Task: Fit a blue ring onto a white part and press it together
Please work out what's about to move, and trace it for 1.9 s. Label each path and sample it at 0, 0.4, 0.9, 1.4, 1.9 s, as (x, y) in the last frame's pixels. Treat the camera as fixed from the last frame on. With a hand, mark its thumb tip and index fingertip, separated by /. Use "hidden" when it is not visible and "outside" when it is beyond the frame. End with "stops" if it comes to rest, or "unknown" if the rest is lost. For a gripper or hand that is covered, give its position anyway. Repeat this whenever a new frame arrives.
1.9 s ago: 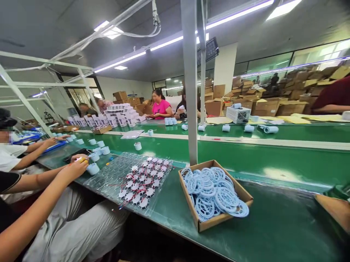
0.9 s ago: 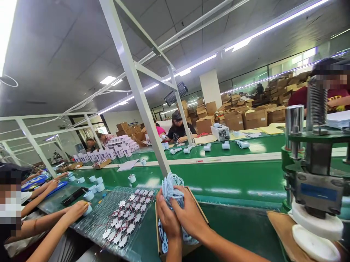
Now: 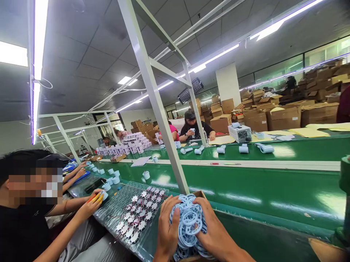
bunch of light blue plastic rings: (187, 218) (190, 220) (188, 225) (192, 225) (188, 225)
left hand: (179, 209)/(182, 202) (198, 233)/(191, 209) (189, 224)/(184, 208) (189, 222)/(189, 207) (184, 220)/(185, 211)
right hand: (195, 226)/(191, 205) (208, 229)/(192, 206) (201, 243)/(192, 209) (197, 250)/(188, 216) (197, 252)/(188, 218)

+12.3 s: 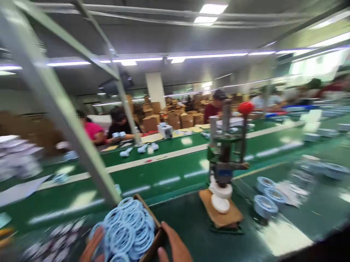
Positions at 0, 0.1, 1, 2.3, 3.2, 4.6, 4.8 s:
light blue slotted ring: hidden hidden hidden outside (190, 248) stops
round pale blue housing with white center: hidden hidden hidden (191, 244) (191, 251) (191, 246) (191, 247)
right hand: (159, 251)/(161, 226) (166, 241)/(165, 224) (114, 203)/(115, 195) outside/(189, 229) outside/(187, 227) (197, 260)/(187, 231) (196, 259)/(188, 227)

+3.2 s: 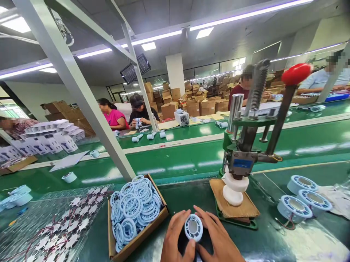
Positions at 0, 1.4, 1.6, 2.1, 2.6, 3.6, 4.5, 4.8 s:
right hand: (200, 244)/(193, 209) (199, 239)/(193, 212) (198, 238)/(194, 209) (199, 241)/(194, 211) (200, 240)/(193, 212) stops

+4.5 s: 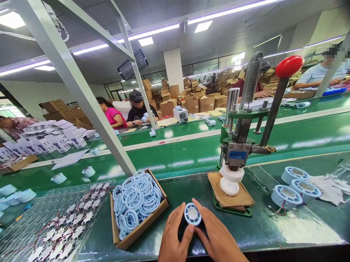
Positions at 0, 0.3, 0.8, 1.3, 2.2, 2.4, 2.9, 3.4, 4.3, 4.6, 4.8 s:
light blue slotted ring: (192, 213) (192, 213) (193, 213) (192, 212) (192, 212) (193, 209) (221, 181) (230, 181) (229, 182) (228, 182) (226, 179)
round pale blue housing with white center: (192, 215) (192, 215) (193, 215) (193, 214) (192, 215) (193, 212) (221, 185) (230, 185) (230, 187) (228, 185) (226, 183)
press lever with red knob: (276, 106) (276, 106) (276, 106) (276, 106) (276, 106) (276, 106) (271, 114) (274, 112) (279, 112) (280, 112) (282, 112)
left hand: (189, 225)/(184, 206) (190, 222)/(186, 204) (195, 225)/(187, 206) (195, 223)/(188, 207) (193, 222)/(187, 206) (194, 219)/(187, 203) (223, 190)/(218, 176) (235, 184)/(228, 171) (235, 194)/(223, 173) (233, 190)/(225, 174) (232, 187)/(223, 174)
right hand: (198, 225)/(193, 203) (198, 226)/(193, 204) (200, 225)/(196, 202) (201, 225)/(195, 200) (272, 156)/(261, 147) (327, 76)/(313, 71) (283, 48)/(269, 70) (281, 53)/(272, 69) unknown

